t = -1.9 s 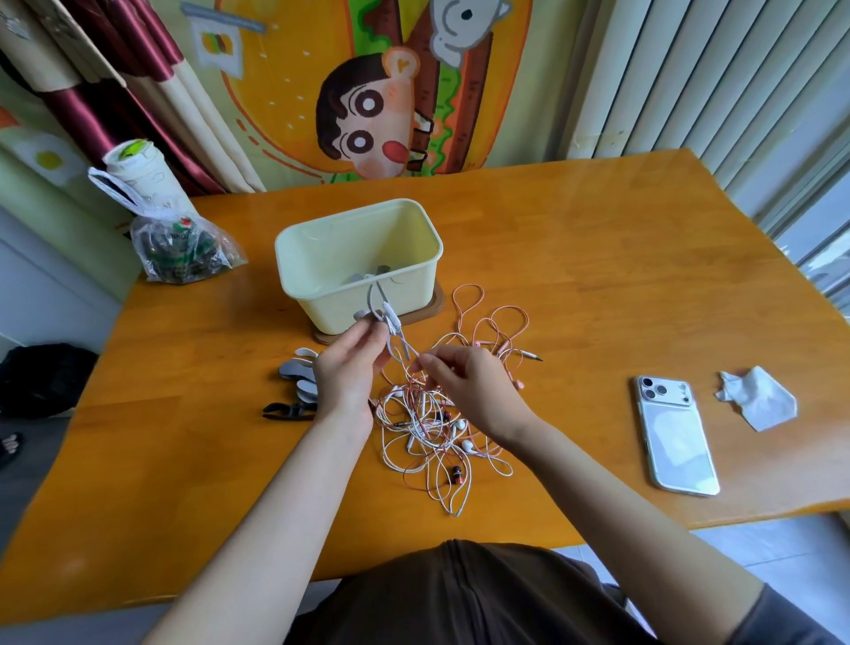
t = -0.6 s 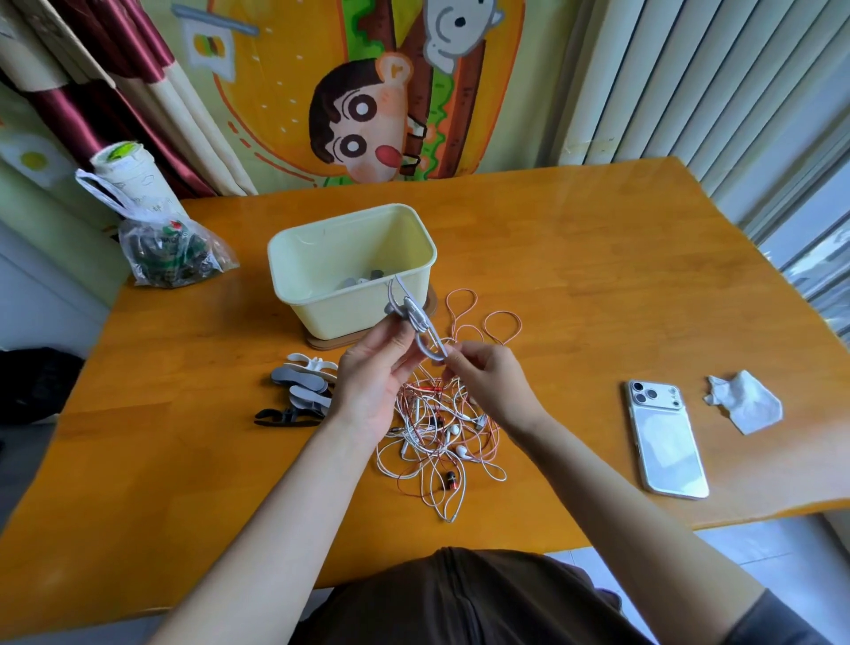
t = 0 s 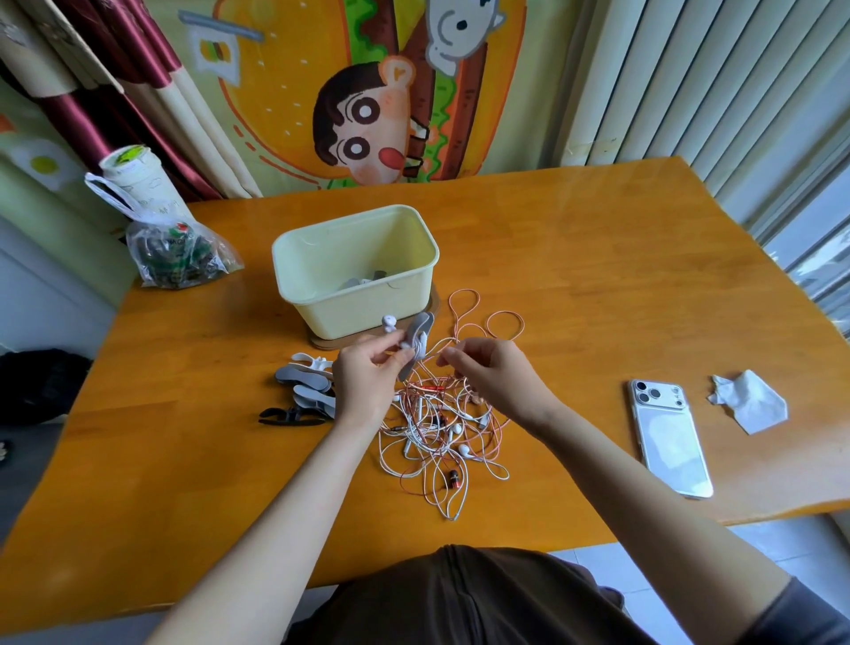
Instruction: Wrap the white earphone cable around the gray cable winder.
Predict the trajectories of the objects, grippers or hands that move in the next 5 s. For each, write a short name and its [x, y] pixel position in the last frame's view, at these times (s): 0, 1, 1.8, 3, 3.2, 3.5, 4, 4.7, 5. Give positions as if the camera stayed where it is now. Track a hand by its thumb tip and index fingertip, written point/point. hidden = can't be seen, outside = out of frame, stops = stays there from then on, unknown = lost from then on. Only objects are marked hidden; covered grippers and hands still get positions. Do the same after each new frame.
gray cable winder: [416, 342] [451, 354] [417, 358] [445, 349] [416, 326] [403, 344] [437, 388] [422, 334] [413, 343]
white earphone cable: [420, 346] [454, 356] [420, 361] [446, 351] [416, 325] [406, 347] [440, 386] [422, 334] [412, 343]
left hand: [408, 347]/[401, 323] [449, 366]/[453, 341] [409, 365]/[399, 339] [442, 354]/[447, 330] [409, 329]/[409, 310] [394, 349]/[392, 325] [424, 387]/[428, 359] [418, 344]/[424, 322] [404, 345]/[403, 327]
right hand: [444, 347]/[437, 368] [450, 345]/[446, 369] [429, 368]/[430, 387] [454, 346]/[458, 375] [437, 373]/[433, 396] [429, 376]/[416, 382] [465, 357]/[461, 364] [440, 366]/[438, 388] [428, 390]/[424, 404]

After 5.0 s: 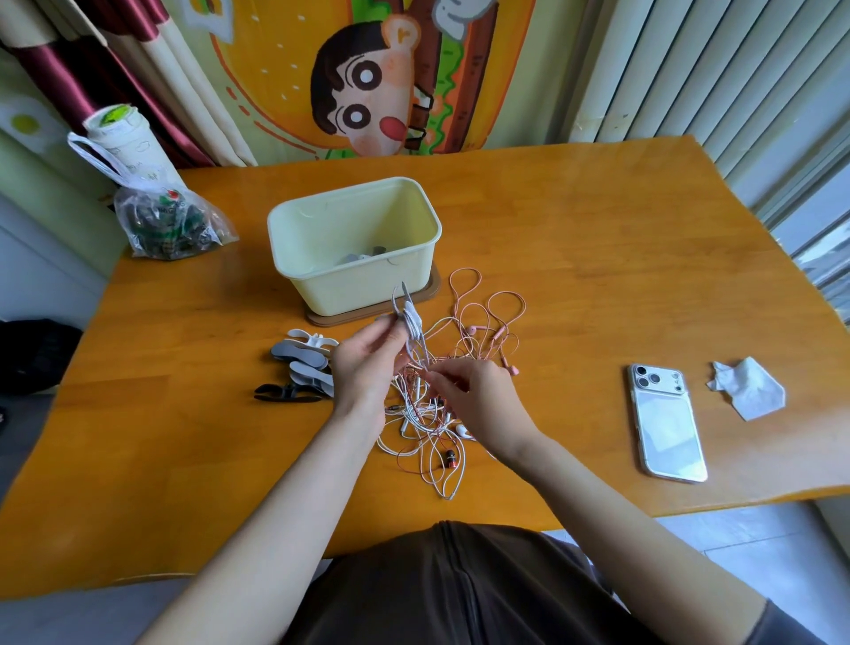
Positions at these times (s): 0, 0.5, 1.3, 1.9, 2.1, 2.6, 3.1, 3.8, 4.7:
gray cable winder: [413, 322] [438, 350] [443, 342] [439, 328] [436, 324] [429, 314] [428, 303] stops
white earphone cable: [413, 322] [436, 348] [443, 336] [431, 321] [432, 319] [427, 309] stops
left hand: [404, 323]/[404, 305] [435, 349]/[442, 322] [447, 351]/[448, 321] [432, 327]/[442, 310] [428, 322]/[439, 307] [419, 307]/[432, 303] [411, 303]/[425, 288] [407, 308]/[423, 299] [413, 302]/[428, 287]
right hand: [428, 370]/[423, 384] [454, 335]/[448, 336] [460, 322]/[438, 308] [443, 322]/[439, 313] [442, 323]/[435, 314] [427, 317]/[429, 315] [422, 310]/[431, 304] [422, 311]/[431, 294] [422, 307]/[431, 285]

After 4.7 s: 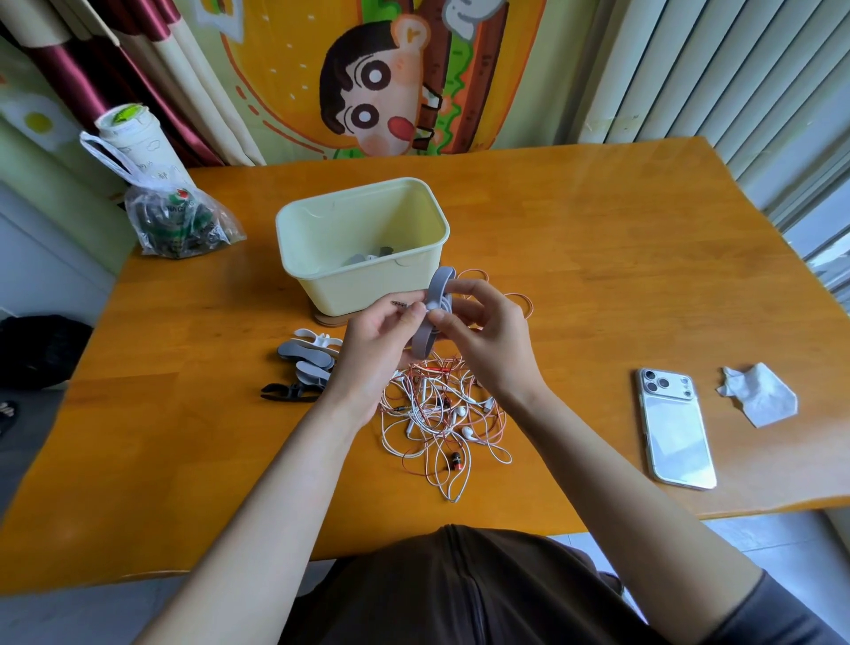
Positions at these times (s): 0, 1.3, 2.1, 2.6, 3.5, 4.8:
gray cable winder: [433, 310] [433, 324] [435, 328] [436, 324] [418, 296] [328, 270]
white earphone cable: [434, 306] [436, 319] [439, 324] [434, 318] [406, 292] [331, 274]
left hand: [421, 304]/[437, 289] [424, 310]/[439, 316] [426, 311]/[438, 315] [425, 315]/[431, 299] [400, 302]/[395, 287] [302, 280]/[302, 277]
right hand: [431, 310]/[440, 287] [437, 321]/[436, 298] [443, 322]/[435, 302] [447, 322]/[455, 305] [407, 293]/[420, 282] [343, 263]/[344, 262]

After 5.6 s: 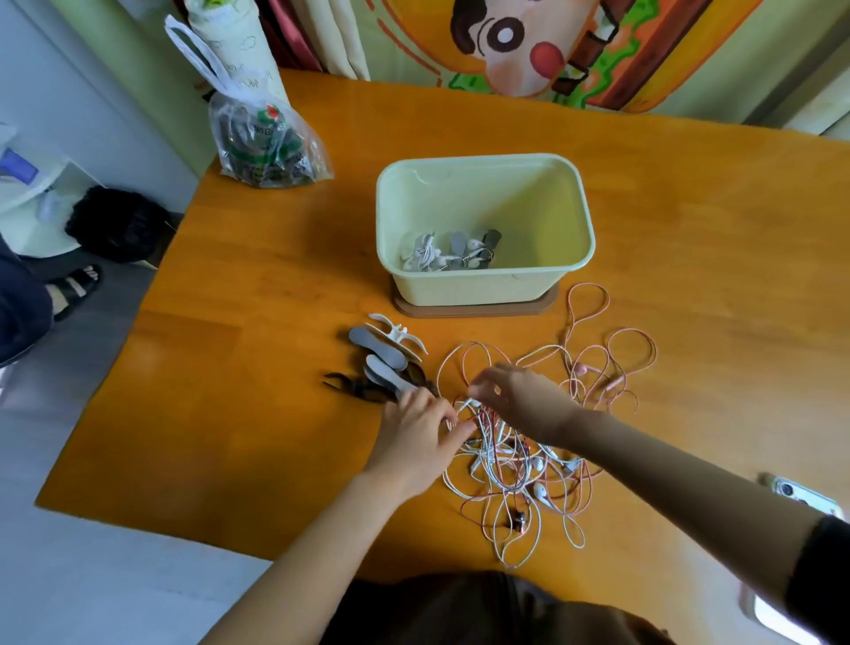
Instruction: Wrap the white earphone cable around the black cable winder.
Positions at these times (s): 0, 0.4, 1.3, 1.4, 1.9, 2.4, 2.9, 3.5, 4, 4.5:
tangle of white and pink earphones: [518, 455] [524, 452] [523, 458] [522, 458] [536, 441] [539, 439] [537, 467] [566, 465] [547, 463] [533, 485]
left hand: [470, 417]/[454, 415] [491, 429]/[479, 433] [504, 419]/[500, 415] [504, 410]/[503, 411] [503, 387]/[496, 397] [499, 381]/[506, 388] [512, 352]/[533, 364] [492, 385]/[499, 417] [496, 337]/[516, 334] [531, 394]/[545, 404]
right hand: [465, 388]/[471, 386] [524, 413]/[511, 410] [516, 430]/[501, 413] [514, 432]/[510, 408] [557, 390]/[552, 387] [587, 389]/[564, 384] [526, 395]/[510, 399] [655, 289]/[609, 303] [619, 356]/[595, 363] [535, 405]/[517, 386]

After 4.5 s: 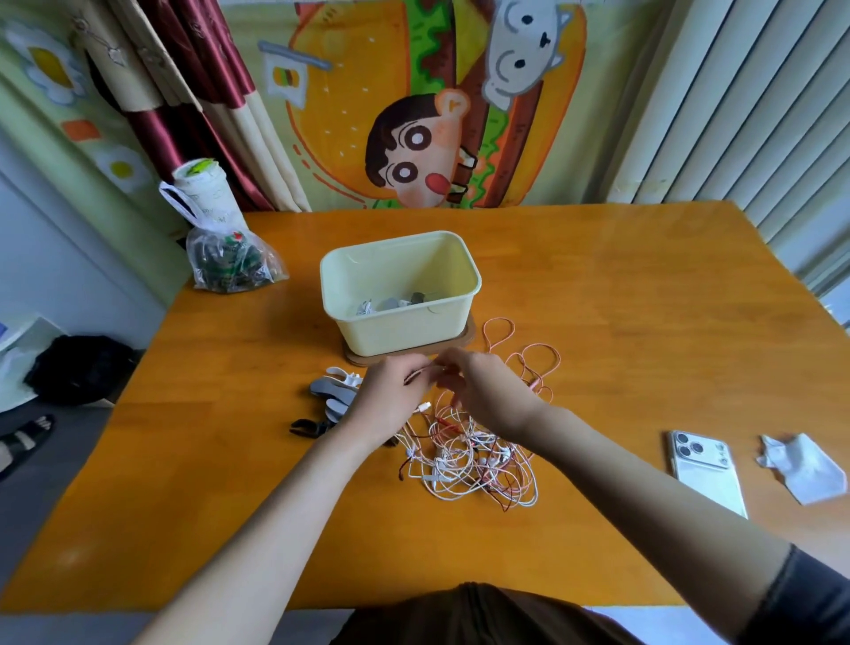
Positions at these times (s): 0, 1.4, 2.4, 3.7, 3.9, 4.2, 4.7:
tangle of white and pink earphones: [467, 452] [480, 444] [470, 451] [482, 431] [484, 432] [495, 446] [483, 436]
left hand: [440, 364]/[452, 371] [452, 371]/[457, 370] [428, 348]/[433, 356] [441, 308]/[459, 314] [430, 368]/[423, 357] [495, 417]/[493, 405] [470, 364]/[474, 374]
right hand: [447, 375]/[434, 367] [463, 344]/[466, 364] [438, 396]/[447, 397] [492, 335]/[484, 358] [488, 324]/[479, 349] [478, 310]/[470, 330] [482, 369]/[483, 374]

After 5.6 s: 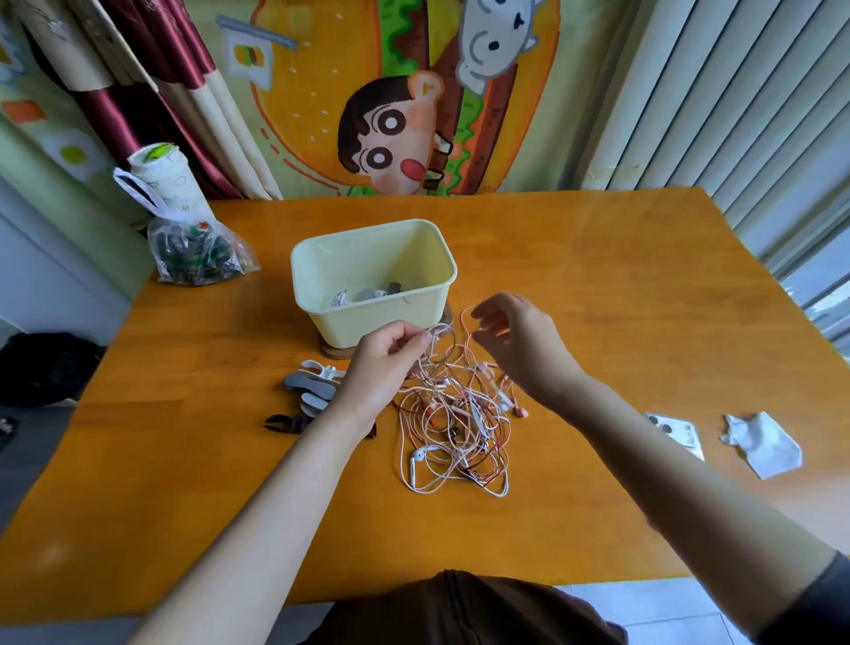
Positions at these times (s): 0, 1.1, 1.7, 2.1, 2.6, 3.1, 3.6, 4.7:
left hand: [428, 332]/[438, 342] [424, 355]/[428, 348] [415, 336]/[424, 343] [373, 353]/[384, 358] [412, 349]/[413, 347] [432, 352]/[419, 305] [407, 387]/[414, 400] [444, 351]/[452, 338]
right hand: [475, 336]/[473, 318] [464, 321]/[466, 334] [440, 325]/[448, 354] [471, 321]/[467, 332] [435, 338]/[435, 357] [437, 310]/[432, 331] [496, 285]/[488, 306] [436, 335]/[442, 351]

